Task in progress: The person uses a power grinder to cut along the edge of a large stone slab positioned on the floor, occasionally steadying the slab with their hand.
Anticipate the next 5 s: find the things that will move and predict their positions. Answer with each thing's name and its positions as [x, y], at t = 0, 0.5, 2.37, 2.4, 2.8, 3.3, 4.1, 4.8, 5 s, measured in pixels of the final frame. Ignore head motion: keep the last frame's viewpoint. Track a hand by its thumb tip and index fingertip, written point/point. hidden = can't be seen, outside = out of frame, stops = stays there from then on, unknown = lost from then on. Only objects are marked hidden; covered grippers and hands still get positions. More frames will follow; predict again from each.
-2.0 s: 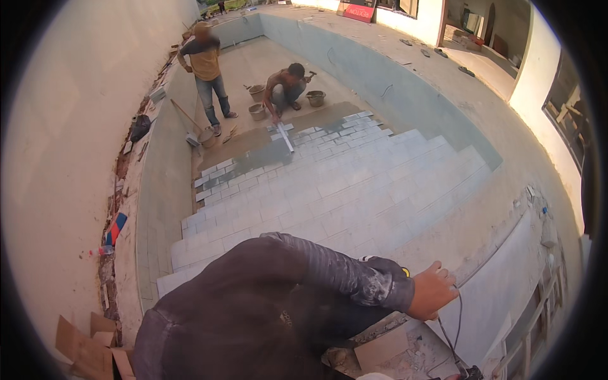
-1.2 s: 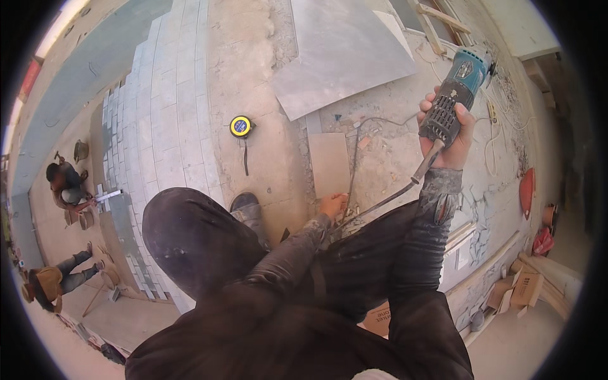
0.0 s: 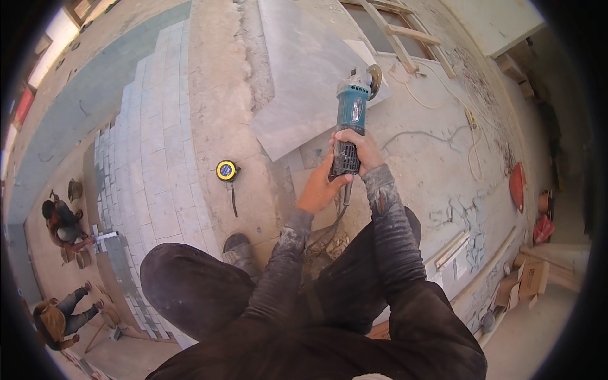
teal corded angle grinder: [351, 118] [355, 118] [337, 115] [337, 115] [318, 123] [266, 116] stops
left hand: [352, 176]/[336, 145] [346, 176]/[343, 151] [312, 126]/[298, 119] [306, 109]/[293, 104] [248, 64]/[244, 67] [251, 156]/[252, 157] [252, 151]/[253, 153] stops
right hand: [341, 134]/[337, 134] [346, 133]/[339, 133] [325, 133]/[328, 132] [324, 133]/[327, 132] [310, 139]/[321, 137] [258, 131]/[276, 124] [253, 127]/[270, 123] stops

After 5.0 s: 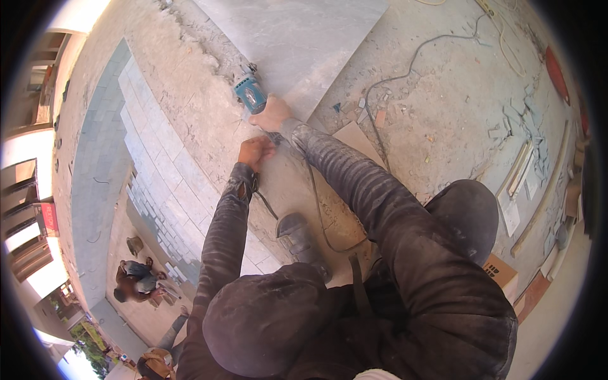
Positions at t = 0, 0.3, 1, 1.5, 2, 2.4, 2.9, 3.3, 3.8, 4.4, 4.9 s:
teal corded angle grinder: [255, 101] [255, 102] [258, 109] [261, 114] [265, 120] [261, 125] [276, 132] [280, 140] [287, 149] [293, 158] [297, 164]
right hand: [252, 119]/[270, 103] [253, 122]/[271, 106] [257, 127]/[275, 110] [259, 133]/[280, 114] [265, 138]/[283, 121] [261, 147]/[278, 124] [275, 155]/[293, 133] [280, 161]/[299, 137] [287, 172]/[306, 146] [294, 181]/[311, 157] [297, 186]/[315, 161]

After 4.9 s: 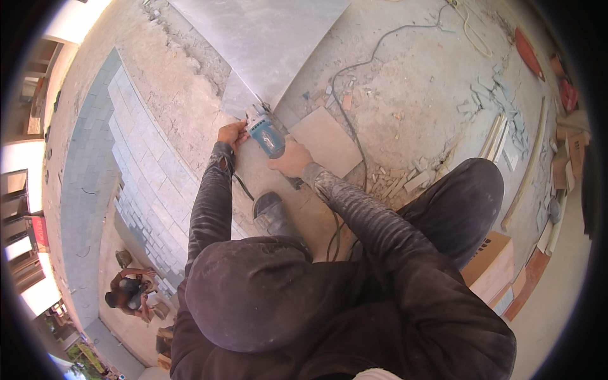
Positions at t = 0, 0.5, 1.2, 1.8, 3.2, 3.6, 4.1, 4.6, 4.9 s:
teal corded angle grinder: [271, 143] [272, 146] [270, 144] [267, 140] [253, 123] [249, 117] [244, 109] [238, 102] [234, 97]
right hand: [272, 163]/[289, 141] [274, 167]/[290, 143] [273, 165]/[288, 142] [270, 161]/[284, 141] [256, 143]/[271, 123] [250, 136]/[266, 119] [245, 129]/[261, 112] [239, 119]/[255, 105] [236, 116]/[252, 100]

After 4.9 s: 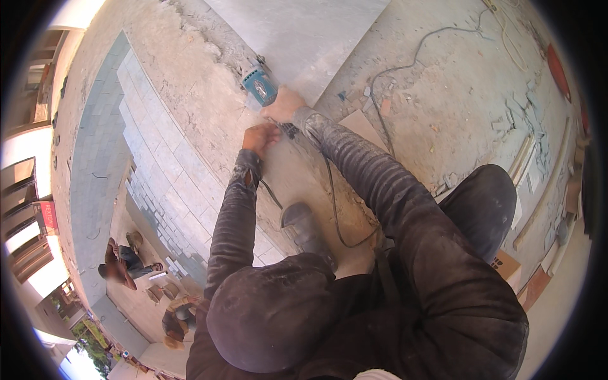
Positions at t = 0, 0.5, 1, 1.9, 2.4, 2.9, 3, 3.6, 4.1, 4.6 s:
teal corded angle grinder: [263, 91] [259, 84] [254, 78] [255, 79] [255, 79] [256, 81] stops
right hand: [266, 115]/[282, 94] [260, 106]/[277, 89] [254, 100]/[270, 82] [256, 101]/[273, 84] [256, 102]/[274, 85] [258, 104]/[274, 86] stops

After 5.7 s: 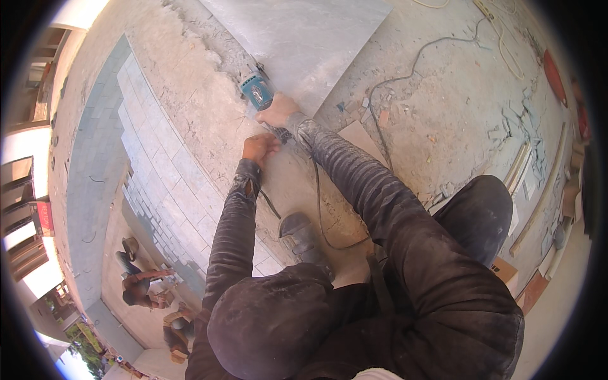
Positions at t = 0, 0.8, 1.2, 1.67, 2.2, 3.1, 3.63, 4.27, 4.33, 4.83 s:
teal corded angle grinder: [260, 97] [260, 98] [261, 99] [262, 101] [264, 103] [267, 106] [268, 110] [269, 112] stops
right hand: [259, 119]/[278, 103] [260, 121]/[278, 104] [261, 123]/[278, 104] [262, 123]/[280, 107] [263, 125]/[282, 107] [264, 129]/[286, 110] [268, 132]/[286, 114] [271, 136]/[288, 118] stops

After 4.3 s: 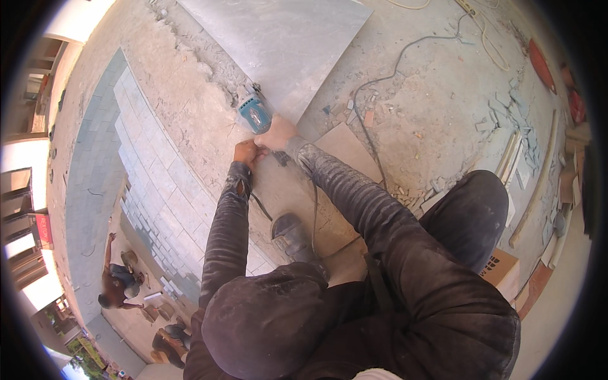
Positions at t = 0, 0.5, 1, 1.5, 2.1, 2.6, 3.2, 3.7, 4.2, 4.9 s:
teal corded angle grinder: [257, 119] [261, 121] [263, 123] [264, 127] [273, 131] [297, 117] [355, 89] [370, 93] [381, 86] [347, 85]
left hand: [258, 139]/[264, 140] [257, 138]/[265, 139] [258, 140]/[265, 139] [257, 140]/[263, 138] [265, 137]/[270, 138] [277, 131]/[280, 137] [278, 132]/[282, 139] [270, 135]/[272, 144] [184, 116]/[187, 123] [170, 104]/[159, 111]
right hand: [260, 140]/[276, 123] [263, 143]/[280, 126] [267, 146]/[281, 129] [266, 148]/[283, 129] [273, 152]/[290, 134] [299, 139]/[304, 134] [349, 106]/[355, 106] [358, 112]/[364, 103] [366, 103]/[372, 98] [337, 107]/[343, 99]

